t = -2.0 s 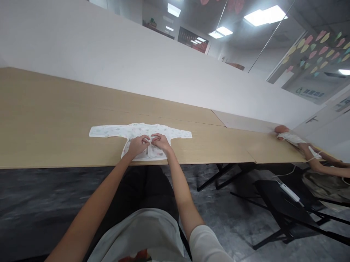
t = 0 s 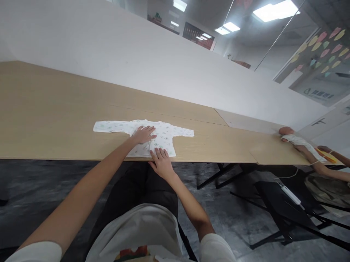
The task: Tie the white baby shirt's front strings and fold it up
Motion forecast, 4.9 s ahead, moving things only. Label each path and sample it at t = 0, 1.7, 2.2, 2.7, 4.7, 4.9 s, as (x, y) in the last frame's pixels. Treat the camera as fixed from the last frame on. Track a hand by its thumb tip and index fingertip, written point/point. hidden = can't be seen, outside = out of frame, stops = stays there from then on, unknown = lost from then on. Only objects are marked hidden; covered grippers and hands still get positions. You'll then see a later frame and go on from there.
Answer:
white patterned baby shirt: (151, 138) (150, 128) (152, 124) (154, 139) stops
left hand: (156, 135)/(157, 129) (124, 113)/(116, 110) (117, 113)/(108, 114) unknown
right hand: (149, 162)/(150, 151) (183, 118)/(186, 118) (190, 120)/(193, 121) (197, 141)/(195, 141) (167, 133)/(163, 127) (152, 140)/(146, 135)

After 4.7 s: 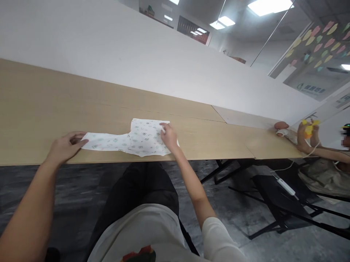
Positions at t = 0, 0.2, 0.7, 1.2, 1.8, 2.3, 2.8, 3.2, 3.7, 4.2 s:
right hand: (165, 132)/(160, 125) (149, 139)/(143, 135) (147, 135)/(142, 130) (144, 145)/(137, 139) (140, 147)/(136, 145) (141, 118)/(137, 124) (156, 137)/(155, 130) (159, 137)/(157, 131) (162, 139)/(160, 132) (176, 143)/(169, 144)

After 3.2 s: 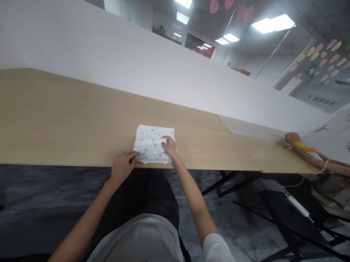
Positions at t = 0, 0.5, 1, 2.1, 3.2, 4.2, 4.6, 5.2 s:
white patterned baby shirt: (154, 144) (154, 144) (155, 144) (155, 136) stops
left hand: (135, 156)/(140, 155) (135, 158)/(141, 155) (132, 155)/(138, 154) (143, 131)/(138, 127) (140, 133)/(135, 124) (137, 133)/(137, 128) (137, 133)/(138, 130) (139, 131)/(136, 126)
right hand: (163, 144)/(162, 138) (166, 145)/(164, 139) (179, 150)/(172, 151) (172, 135)/(172, 134) (175, 137)/(173, 136) (174, 137)/(171, 136) (174, 137)/(172, 137) (171, 136)/(172, 134)

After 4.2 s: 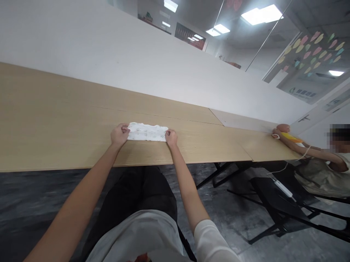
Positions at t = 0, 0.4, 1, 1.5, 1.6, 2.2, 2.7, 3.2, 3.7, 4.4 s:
white patterned baby shirt: (148, 132) (148, 132) (147, 132) (147, 132) (147, 132) (147, 132) (147, 133) (148, 133) (156, 116) (151, 147)
left hand: (129, 131)/(128, 126) (129, 131)/(130, 127) (131, 129)/(127, 124) (133, 132)/(132, 130) (133, 133)/(132, 130) (132, 133)/(132, 131) (132, 130)/(130, 127) (134, 125)/(132, 125) (130, 91)/(127, 92) (115, 131)/(112, 128)
right hand: (168, 133)/(165, 132) (168, 133)/(166, 133) (165, 132)/(166, 130) (165, 134)/(164, 132) (166, 133)/(165, 132) (166, 134)/(165, 132) (166, 132)/(167, 129) (167, 130)/(165, 129) (184, 98)/(193, 101) (175, 134)/(182, 132)

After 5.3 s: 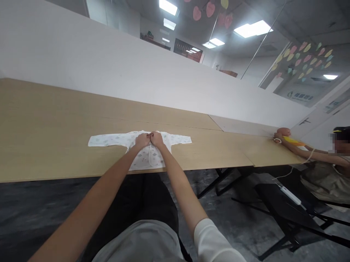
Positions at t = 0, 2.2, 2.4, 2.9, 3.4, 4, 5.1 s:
right hand: (153, 136)/(150, 134) (137, 126)/(143, 133) (151, 135)/(149, 136) (154, 138)/(150, 137) (154, 138)/(150, 138) (155, 137)/(152, 134) (157, 136)/(157, 131)

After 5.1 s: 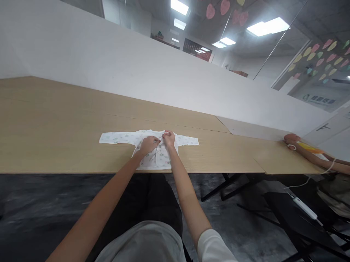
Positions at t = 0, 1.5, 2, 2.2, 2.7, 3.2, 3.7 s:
left hand: (159, 141)/(159, 142) (156, 142)/(156, 143) (158, 141)/(158, 142) (156, 140)/(157, 142) (160, 149)/(154, 152) (156, 152)/(155, 154) (157, 151)/(154, 154)
right hand: (164, 136)/(165, 131) (160, 144)/(160, 141) (159, 141)/(160, 139) unknown

